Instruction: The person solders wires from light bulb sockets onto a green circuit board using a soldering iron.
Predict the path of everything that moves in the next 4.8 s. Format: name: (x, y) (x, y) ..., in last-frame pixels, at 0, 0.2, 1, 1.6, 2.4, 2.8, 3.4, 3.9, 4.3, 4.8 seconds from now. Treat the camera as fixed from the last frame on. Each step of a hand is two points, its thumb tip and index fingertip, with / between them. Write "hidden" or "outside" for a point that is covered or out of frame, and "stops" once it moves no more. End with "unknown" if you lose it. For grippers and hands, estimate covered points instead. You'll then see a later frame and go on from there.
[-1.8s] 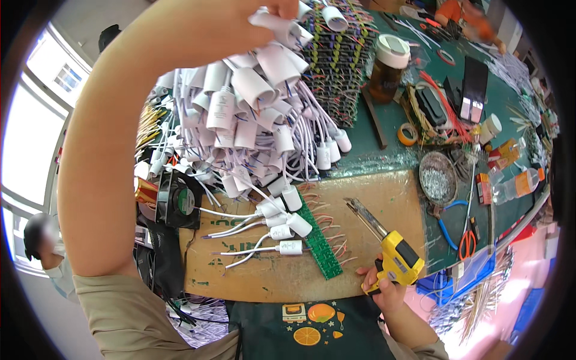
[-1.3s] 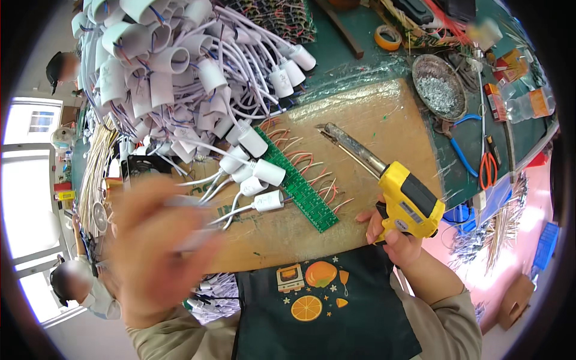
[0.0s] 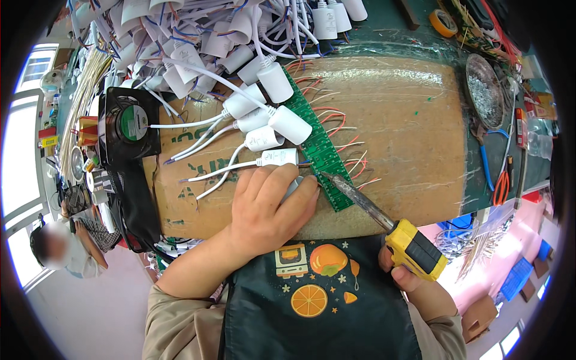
white bulb socket with cable: (291, 186) (293, 187) (293, 187) (291, 182) (293, 183) (294, 182) (295, 184) (291, 173) stops
left hand: (306, 191)/(313, 179) (307, 191)/(314, 179) (306, 190)/(314, 178) (307, 190)/(312, 179) (309, 198)/(313, 187) (310, 199)/(314, 189) (308, 201)/(314, 192) (303, 184)/(306, 179) stops

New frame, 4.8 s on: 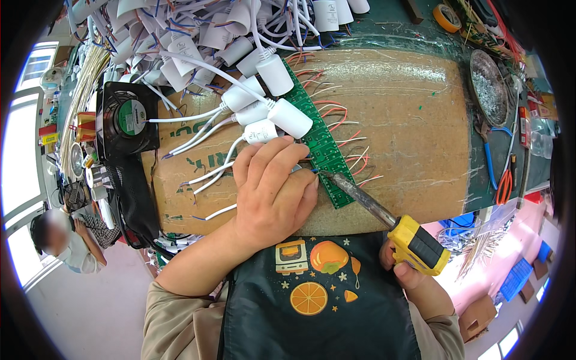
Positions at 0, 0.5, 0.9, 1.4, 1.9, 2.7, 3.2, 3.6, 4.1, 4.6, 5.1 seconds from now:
yellow soldering gun: (413, 242) (414, 242) (427, 243) (448, 215) (451, 184) (447, 182) (453, 188) (433, 225) (415, 249) stops
left hand: (305, 180)/(307, 175) (305, 181)/(307, 177) (307, 181)/(308, 174) (308, 178)/(309, 172) (295, 184)/(292, 154) unknown
right hand: (390, 267)/(390, 263) (390, 267)/(389, 262) (404, 271)/(394, 248) (424, 255)/(412, 198) (430, 220)/(419, 175) (426, 212)/(417, 168) (433, 227)/(417, 168) (401, 253)/(395, 240) (390, 272)/(393, 269) (387, 271)/(392, 272) (393, 275)/(394, 265)

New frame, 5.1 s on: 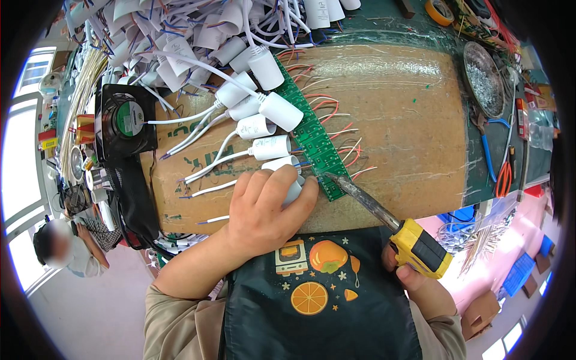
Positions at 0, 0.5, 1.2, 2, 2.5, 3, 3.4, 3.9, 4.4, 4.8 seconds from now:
yellow soldering gun: (416, 246) (418, 247) (413, 246) (420, 242) (451, 207) (450, 178) (453, 176) (452, 178) (463, 180) (467, 183)
white bulb socket with cable: (292, 191) (292, 191) (293, 190) (294, 190) (299, 194) (306, 159) stops
white bulb socket with cable: hidden hidden hidden hidden hidden hidden hidden hidden outside (358, 102)
left hand: (298, 196)/(309, 183) (298, 192)/(312, 183) (302, 190)/(313, 181) (302, 192)/(309, 180) (286, 208)/(295, 193) (243, 125)/(258, 98) unknown
right hand: (392, 271)/(393, 261) (393, 274)/(396, 264) (392, 269)/(394, 265) (400, 269)/(394, 254) (429, 241)/(421, 211) (428, 210)/(420, 165) (431, 206)/(423, 162) (430, 210)/(420, 164) (440, 211)/(430, 164) (448, 210)/(436, 163)

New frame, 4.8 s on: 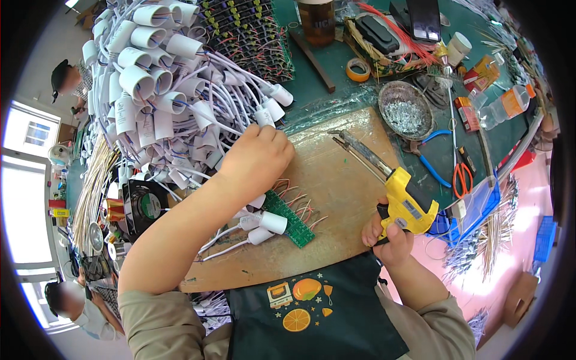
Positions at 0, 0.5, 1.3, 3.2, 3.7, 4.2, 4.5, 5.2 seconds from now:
yellow soldering gun: (407, 200) (408, 203) (392, 274) (394, 273) (394, 273) (397, 270) (410, 249) (410, 195)
white bulb socket with cable: (281, 182) (284, 252) (282, 253) (283, 253) (285, 254) (287, 253) (288, 253) (280, 254)
left hand: (274, 161)/(279, 151) (280, 264)/(291, 244) (290, 254)/(294, 245) (290, 259)/(295, 245) (292, 256)/(297, 247) (292, 261)/(297, 247) (290, 260)/(298, 247) (245, 241)/(231, 189)
right hand: (393, 227)/(378, 196) (393, 235)/(376, 201) (373, 295)/(376, 289) (377, 296)/(385, 294) (375, 295)/(384, 295) (383, 292)/(380, 288) (395, 278)/(382, 241) (398, 225)/(383, 191)

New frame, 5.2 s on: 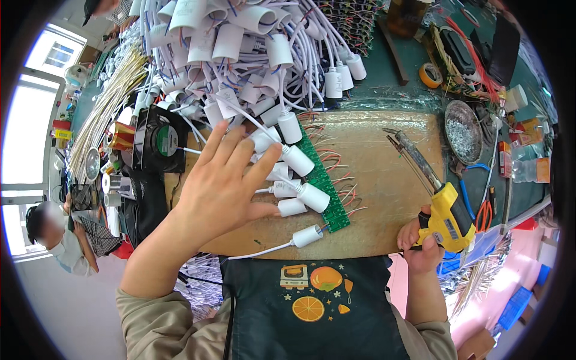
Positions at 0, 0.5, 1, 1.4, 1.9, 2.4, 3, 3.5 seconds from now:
yellow soldering gun: (447, 216) (446, 213) (447, 211) (442, 210) (440, 204) (442, 202) (459, 196) (459, 194)
green circuit board with attached sockets: (318, 178) (318, 178) (318, 178) (317, 184) (324, 213) hidden (106, 294) (147, 259)
white bulb socket with cable: (292, 207) (292, 207) (292, 207) (296, 215) (293, 262) hidden hidden hidden
white bulb socket with cable: (313, 198) (313, 198) (313, 198) (313, 207) (317, 253) hidden hidden hidden
white bulb socket with cable: (307, 236) (307, 236) (307, 236) (315, 239) (322, 287) hidden hidden hidden
left hand: (270, 210)/(276, 148) (273, 208)/(282, 150) (260, 208)/(257, 158) (248, 199)/(250, 181) (238, 215)/(230, 208) (41, 266)/(37, 261) (131, 310)/(131, 309) (164, 290)/(164, 293)
right hand: (429, 241)/(422, 202) (426, 239)/(421, 200) (428, 237)/(421, 199) (426, 234)/(419, 199) (423, 228)/(416, 193) (425, 223)/(418, 192) (448, 212)/(437, 180) (450, 209)/(437, 179)

